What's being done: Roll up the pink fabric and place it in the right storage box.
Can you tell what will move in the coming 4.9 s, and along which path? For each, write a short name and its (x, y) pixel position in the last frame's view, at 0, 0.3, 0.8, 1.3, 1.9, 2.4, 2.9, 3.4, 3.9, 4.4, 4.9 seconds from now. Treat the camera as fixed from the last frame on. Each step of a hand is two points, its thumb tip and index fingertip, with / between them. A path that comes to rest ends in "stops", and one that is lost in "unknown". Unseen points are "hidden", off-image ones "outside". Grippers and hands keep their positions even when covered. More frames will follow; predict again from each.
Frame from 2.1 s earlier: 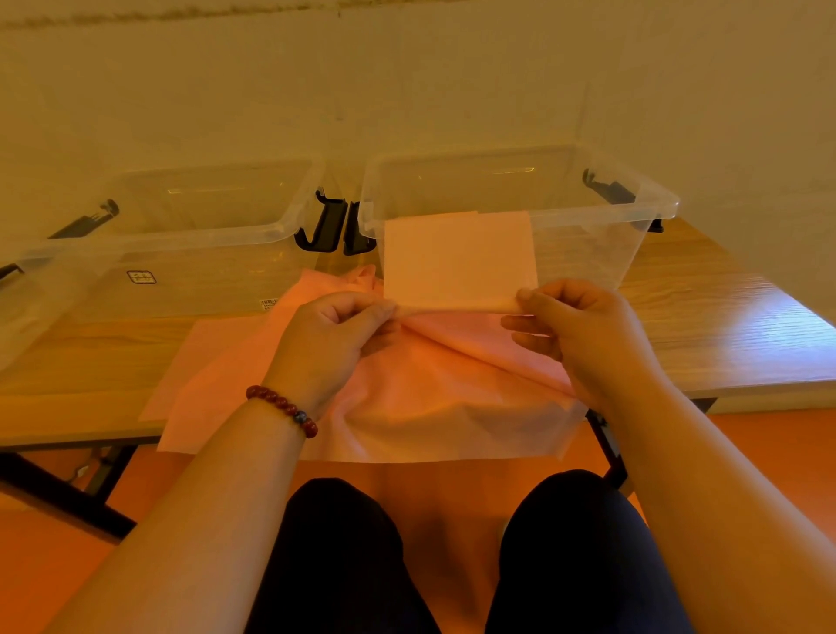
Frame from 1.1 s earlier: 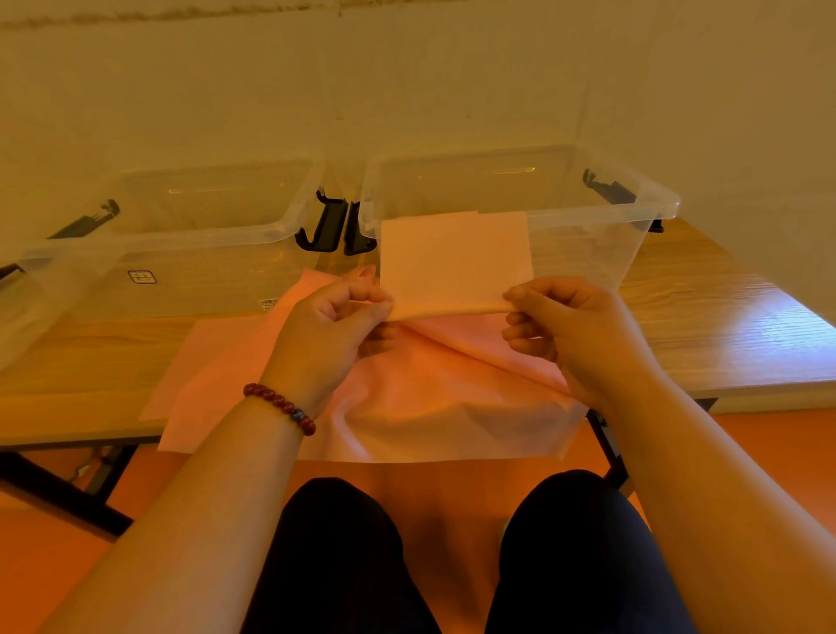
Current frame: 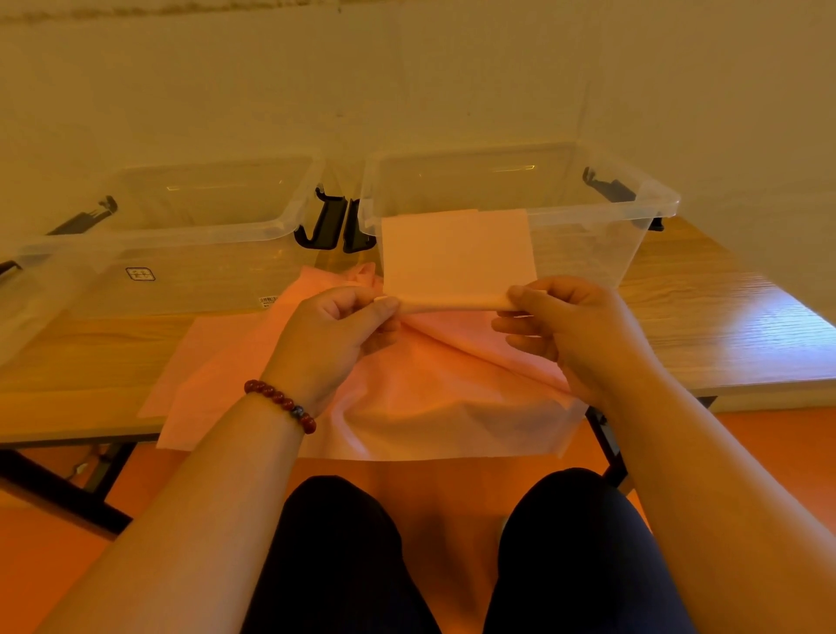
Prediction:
left hand: (392, 301)/(398, 303) (392, 302)/(391, 295) (383, 299)/(387, 300) (385, 306)/(391, 296) (379, 305)/(384, 297) (384, 302)/(389, 293) (381, 299)/(392, 300) (397, 296)/(398, 285) (406, 289)/(417, 276) (422, 285)/(436, 280) (405, 295)/(418, 291)
right hand: (510, 286)/(503, 295) (507, 287)/(505, 292) (502, 282)/(504, 287) (509, 283)/(506, 291) (505, 293)/(497, 294) (508, 286)/(504, 281) (510, 284)/(506, 278) (510, 281)/(502, 284) (517, 290)/(510, 287) (513, 293)/(510, 289) (504, 280)/(501, 296)

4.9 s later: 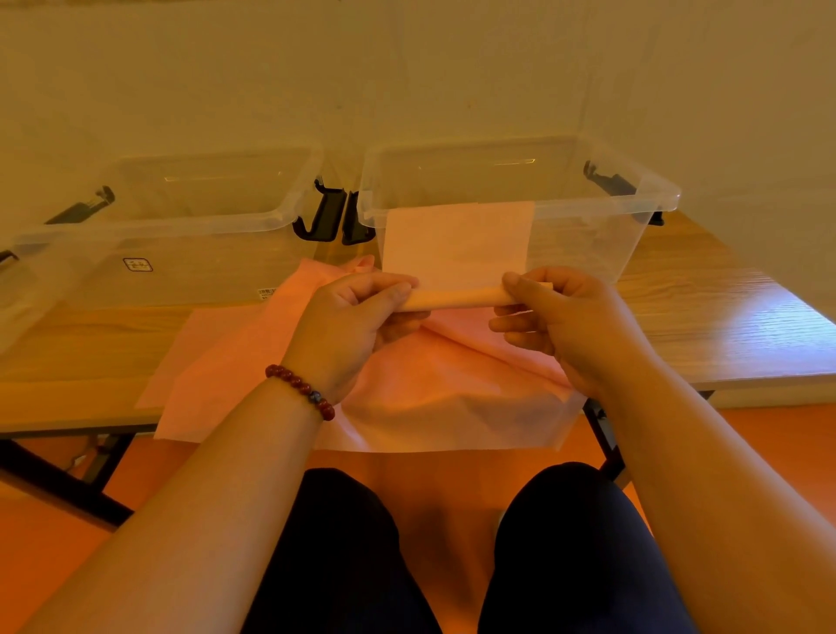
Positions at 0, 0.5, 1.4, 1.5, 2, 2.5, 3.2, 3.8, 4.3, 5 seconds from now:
right hand: (503, 273)/(500, 289) (500, 276)/(492, 283) (503, 279)/(499, 284) (505, 273)/(500, 283) (490, 287)/(490, 284) (502, 289)/(504, 285) (503, 285)/(505, 293) (505, 282)/(500, 279) (501, 281)/(504, 271) (503, 290)/(503, 282)

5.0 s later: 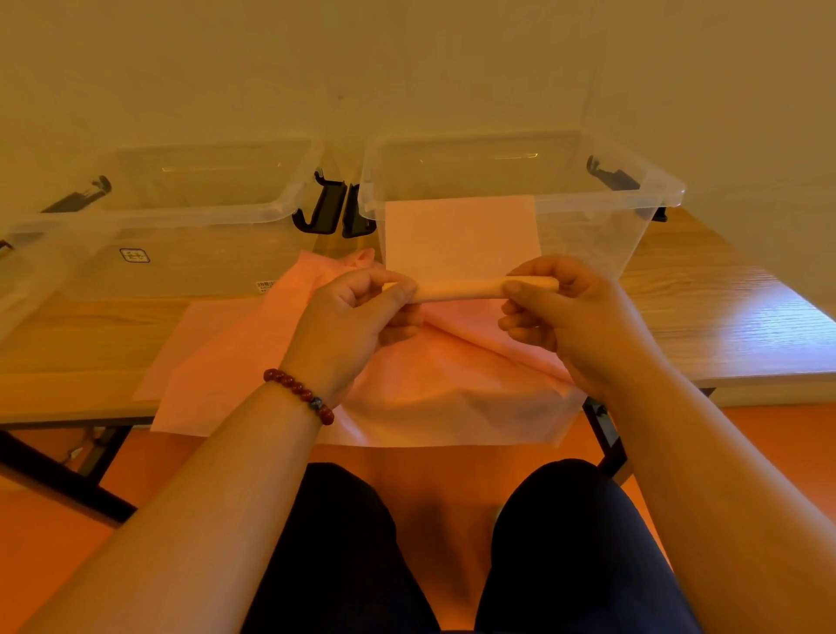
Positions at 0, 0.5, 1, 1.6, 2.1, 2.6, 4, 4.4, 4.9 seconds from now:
left hand: (410, 284)/(417, 281) (413, 291)/(415, 279) (414, 285)/(419, 278) (417, 288)/(424, 269) (407, 277)/(421, 261) (400, 276)/(416, 270) (419, 292)/(423, 282) (433, 295)/(435, 279) (417, 280)/(427, 282)
right hand: (505, 284)/(506, 277) (499, 285)/(502, 270) (500, 277)/(499, 279) (503, 268)/(500, 284) (487, 277)/(489, 270) (498, 265)/(495, 274) (496, 270)/(493, 277) (491, 270)/(490, 283) (501, 272)/(498, 286)

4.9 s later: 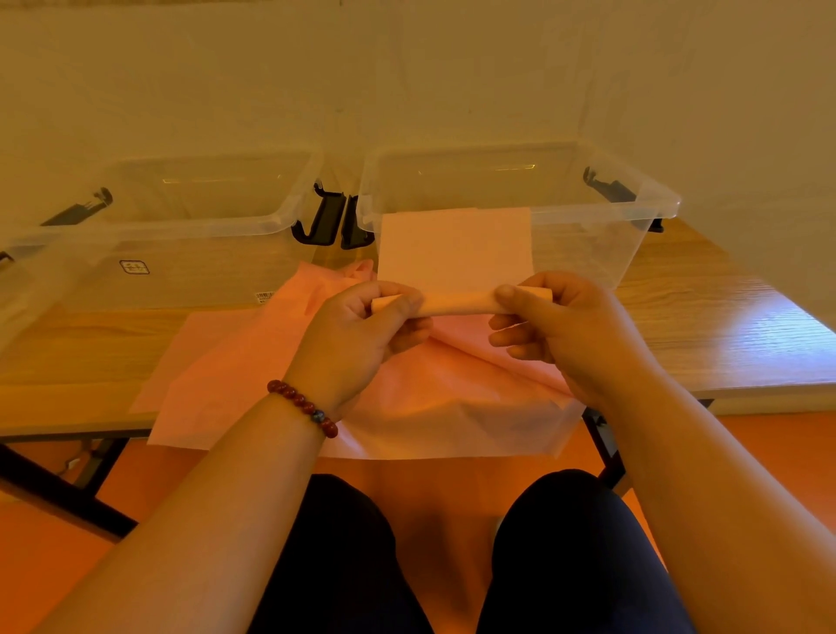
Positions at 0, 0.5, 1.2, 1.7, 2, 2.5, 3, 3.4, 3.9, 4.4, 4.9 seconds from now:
left hand: (415, 293)/(424, 294) (406, 304)/(424, 295) (417, 305)/(424, 289) (416, 295)/(423, 295) (417, 300)/(422, 298) (419, 297)/(422, 295) (414, 295)/(418, 297) (415, 290)/(422, 286) (423, 295)/(427, 281) (431, 293)/(431, 283) (424, 287)/(433, 287)
right hand: (497, 284)/(495, 298) (497, 282)/(494, 272) (495, 295)/(499, 292) (491, 300)/(491, 292) (490, 294)/(489, 290) (487, 300)/(488, 286) (489, 303)/(493, 280) (483, 290)/(487, 281) (491, 280)/(494, 294) (493, 281)/(492, 289) (493, 287)/(495, 284)

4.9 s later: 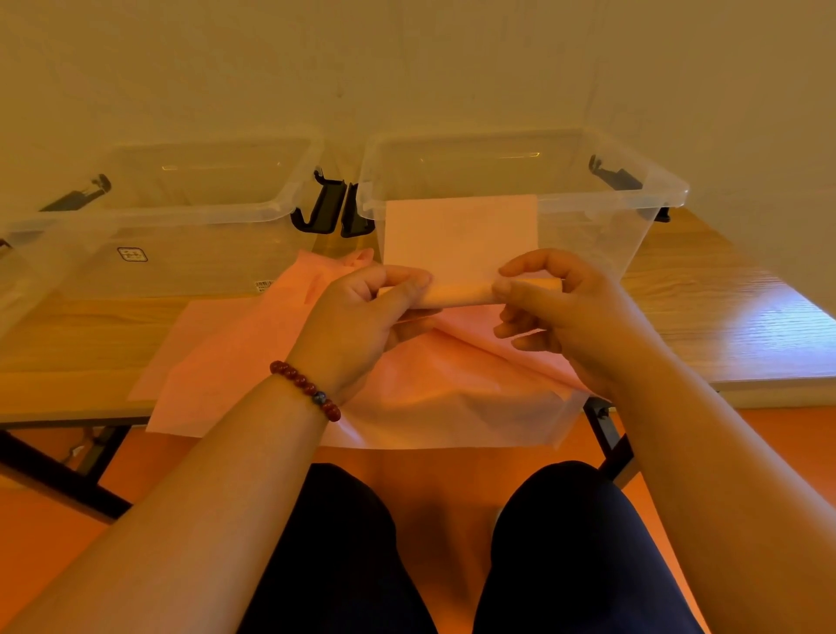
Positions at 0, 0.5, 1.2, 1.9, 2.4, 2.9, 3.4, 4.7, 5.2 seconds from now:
left hand: (425, 276)/(434, 276) (420, 275)/(427, 272) (427, 280)/(432, 271) (427, 285)/(430, 285) (434, 288)/(429, 287) (424, 297)/(420, 294) (425, 297)/(429, 291) (424, 304)/(419, 279) (424, 302)/(422, 288)
right hand: (495, 276)/(497, 273) (489, 291)/(493, 274) (500, 269)/(500, 280) (488, 292)/(492, 276) (494, 288)/(498, 277) (493, 310)/(496, 283) (502, 309)/(508, 293) (512, 292)/(511, 289) (507, 297)/(507, 288)

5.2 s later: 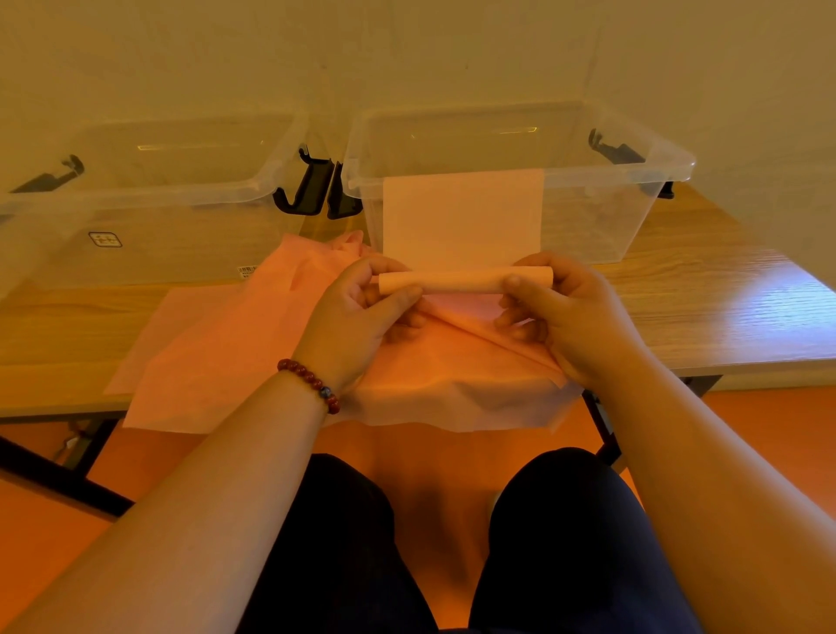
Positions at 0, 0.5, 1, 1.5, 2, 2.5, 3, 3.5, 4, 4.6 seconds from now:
right hand: (503, 279)/(503, 268) (496, 291)/(501, 259) (497, 295)/(502, 267) (505, 283)/(511, 275) (504, 280)/(508, 275) (503, 279)/(502, 273) (503, 279)/(502, 270) (495, 295)/(504, 267) (495, 298)/(500, 266) (484, 309)/(497, 240)

